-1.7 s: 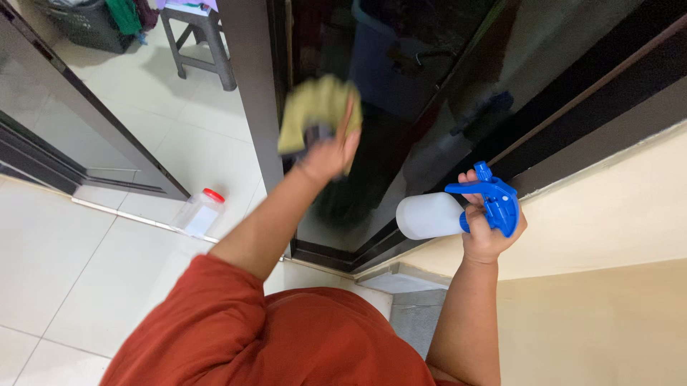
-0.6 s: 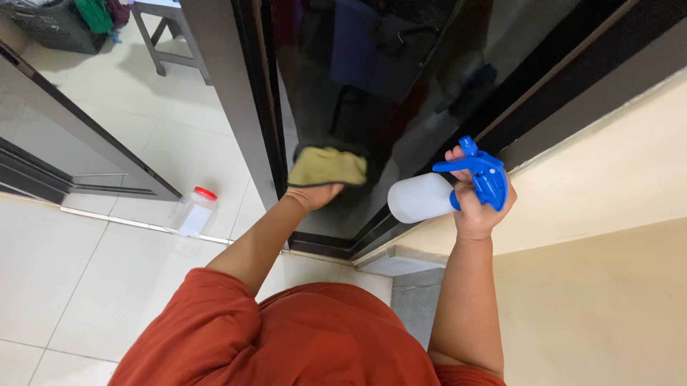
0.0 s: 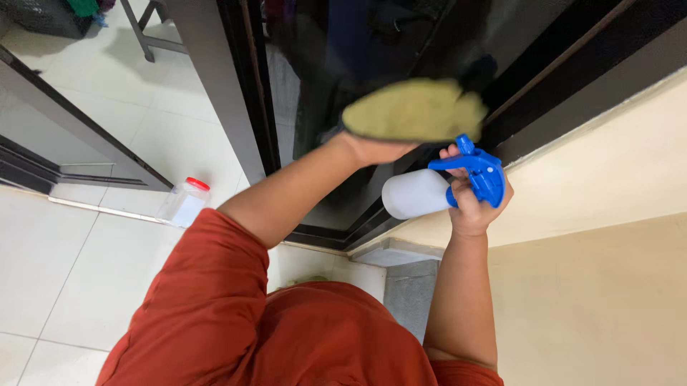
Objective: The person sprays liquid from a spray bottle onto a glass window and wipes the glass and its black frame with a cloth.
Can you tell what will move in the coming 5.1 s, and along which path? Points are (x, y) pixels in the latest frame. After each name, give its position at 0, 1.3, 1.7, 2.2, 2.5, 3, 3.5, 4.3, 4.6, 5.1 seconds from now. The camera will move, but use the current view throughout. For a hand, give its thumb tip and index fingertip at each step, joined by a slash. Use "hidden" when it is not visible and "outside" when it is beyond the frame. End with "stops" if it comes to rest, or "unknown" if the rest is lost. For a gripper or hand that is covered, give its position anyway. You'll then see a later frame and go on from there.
white spray bottle with blue trigger: (440, 190) (327, 241) (292, 221) (251, 198) (261, 189) (267, 188) (279, 183) (269, 192) (274, 202) (274, 222)
yellow-green and grey cloth: (413, 112) (357, 246) (412, 109) (342, 167) outside (451, 86) (405, 106) (323, 96) (306, 12) (396, 93)
left hand: (429, 133)/(453, 106) (342, 268)/(346, 232) (312, 240)/(309, 200) (270, 217)/(256, 170) (281, 206)/(265, 161) (286, 210)/(275, 184) (298, 205)/(292, 173) (286, 206)/(281, 175) (292, 217)/(284, 189) (298, 242)/(290, 213)
right hand: (462, 186)/(465, 153) (348, 206)/(341, 195) (462, 86)/(476, 81) (345, 176)/(349, 172) (333, 28)/outside (432, 83)/(493, 66) (383, 104)/(416, 99) (309, 111)/(325, 105) (304, 19)/outside (388, 113)/(413, 104)

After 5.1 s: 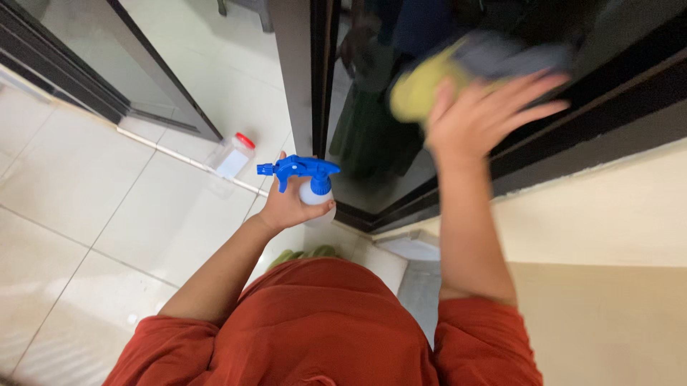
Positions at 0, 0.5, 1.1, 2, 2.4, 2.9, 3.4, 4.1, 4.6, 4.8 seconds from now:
white spray bottle with blue trigger: (313, 183) (305, 219) (279, 196) (197, 142) (180, 124) (167, 100) (192, 15) outside outside outside
yellow-green and grey cloth: (467, 73) (411, 170) (392, 77) (364, 136) (410, 97) (236, 100) (244, 35) (301, 31) (322, 5) outside
left hand: (332, 208)/(330, 178) (325, 235)/(319, 202) (295, 218)/(289, 185) (205, 161)/(207, 146) (185, 147)/(189, 127) (170, 119)/(175, 102) (189, 33)/(207, 17) outside outside outside
right hand: (453, 93)/(483, 88) (397, 178)/(421, 172) (376, 81)/(403, 85) (368, 154)/(384, 127) (384, 103)/(397, 100) (240, 101)/(258, 82) (249, 28)/(258, 18) (280, 35)/(296, 28) outside/(343, 3) outside

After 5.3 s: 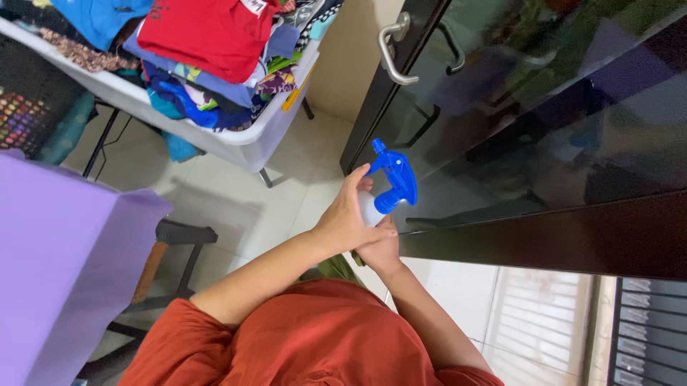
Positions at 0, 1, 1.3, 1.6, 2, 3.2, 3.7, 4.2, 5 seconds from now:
white spray bottle with blue trigger: (381, 199) (379, 145) (370, 141) (373, 152) (370, 164) (363, 138) (397, 129) (402, 114) (391, 87)
yellow-green and grey cloth: (357, 257) (447, 210) (467, 219) (468, 228) (465, 229) (463, 231) (463, 230) (462, 230) (434, 204)
left hand: (390, 231)/(362, 164) (389, 157)/(403, 120) (377, 157)/(400, 126) (370, 169)/(394, 145) (361, 178)/(386, 156) (358, 150)/(373, 123) (410, 135)/(425, 104) (413, 128)/(440, 99) (402, 99)/(424, 74)
right hand: (343, 230)/(362, 201) (459, 214)/(474, 219) (502, 212)/(541, 271) (510, 212)/(566, 270) (506, 218)/(559, 266) (507, 221)/(558, 276) (506, 222)/(561, 272) (504, 220)/(542, 260) (466, 214)/(471, 219)

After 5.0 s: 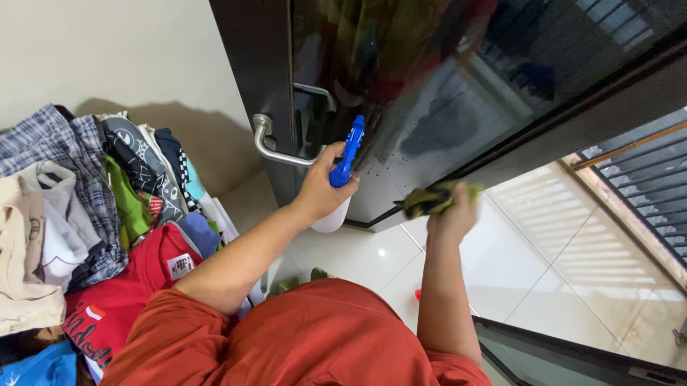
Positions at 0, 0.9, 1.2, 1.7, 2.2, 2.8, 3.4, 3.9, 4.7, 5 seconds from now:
white spray bottle with blue trigger: (338, 180) (307, 160) (307, 159) (312, 161) (312, 166) (315, 165) (318, 168) (316, 167) (312, 168) (305, 177)
yellow-green and grey cloth: (435, 198) (421, 57) (372, 135) (498, 131) (390, 122) (415, 184) (403, 186) (355, 174) (401, 112) (333, 132)
left hand: (357, 179)/(348, 147) (319, 161)/(314, 131) (319, 160)/(317, 130) (323, 167)/(319, 135) (324, 169)/(324, 143) (326, 171)/(329, 145) (327, 175)/(326, 143) (325, 173)/(324, 143) (324, 175)/(329, 150) (318, 177)/(321, 154)
right hand: (462, 183)/(466, 180) (369, 85)/(409, 57) (350, 145)/(347, 130) (458, 117)/(499, 126) (343, 124)/(353, 121) (401, 167)/(415, 166) (417, 175)/(410, 161) (381, 160)/(378, 151) (362, 123)/(376, 110) (327, 151)/(323, 127)

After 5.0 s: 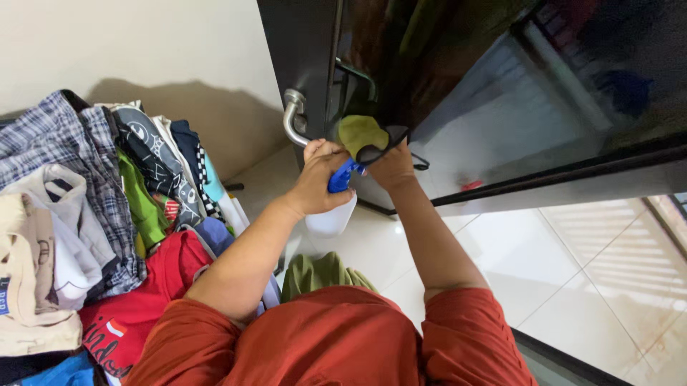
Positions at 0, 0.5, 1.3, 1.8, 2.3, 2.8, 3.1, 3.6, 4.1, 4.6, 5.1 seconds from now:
white spray bottle with blue trigger: (335, 195) (339, 190) (337, 195) (339, 196) (339, 193) (348, 189) (347, 186) (347, 184) (346, 188) (341, 194) (339, 199)
yellow-green and grey cloth: (368, 136) (551, 172) (438, 107) (549, 60) (455, 192) (419, 185) (393, 176) (438, 189) (451, 185) (434, 169) (448, 133)
right hand: (359, 157)/(357, 131) (485, 137)/(523, 132) (402, 113)/(429, 93) (444, 53)/(486, 36) (451, 170)/(458, 164) (437, 172)/(428, 163) (400, 166)/(391, 160) (456, 180)/(445, 165) (455, 177)/(440, 160) (435, 154)/(433, 144) (420, 153)/(435, 140)

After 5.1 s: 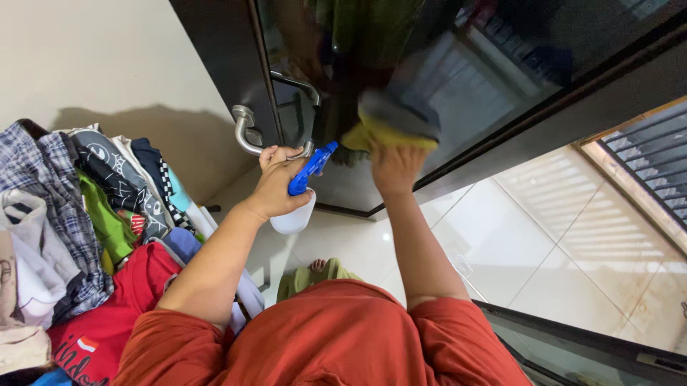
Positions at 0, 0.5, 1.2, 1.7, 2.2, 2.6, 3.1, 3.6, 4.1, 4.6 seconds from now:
yellow-green and grey cloth: (395, 123) (550, 80) (509, 70) (394, 74) (350, 133) (374, 22) (446, 37) (428, 160) (453, 144) (469, 46)
left hand: (310, 197)/(317, 172) (309, 200)/(317, 171) (309, 198)/(315, 170) (311, 199)/(313, 167) (308, 197)/(316, 167) (306, 199)/(313, 168) (307, 199)/(308, 177) (312, 193)/(315, 167) (315, 189)/(318, 170) (306, 194)/(309, 186)
right hand: (372, 145)/(385, 131) (478, 60)/(533, 56) (419, 53)/(461, 39) (354, 76)/(375, 44) (322, 134)/(319, 120) (299, 22)/outside (404, 74)/(439, 52) (398, 156)/(424, 145) (397, 125)/(425, 115) (400, 52)/(444, 29)

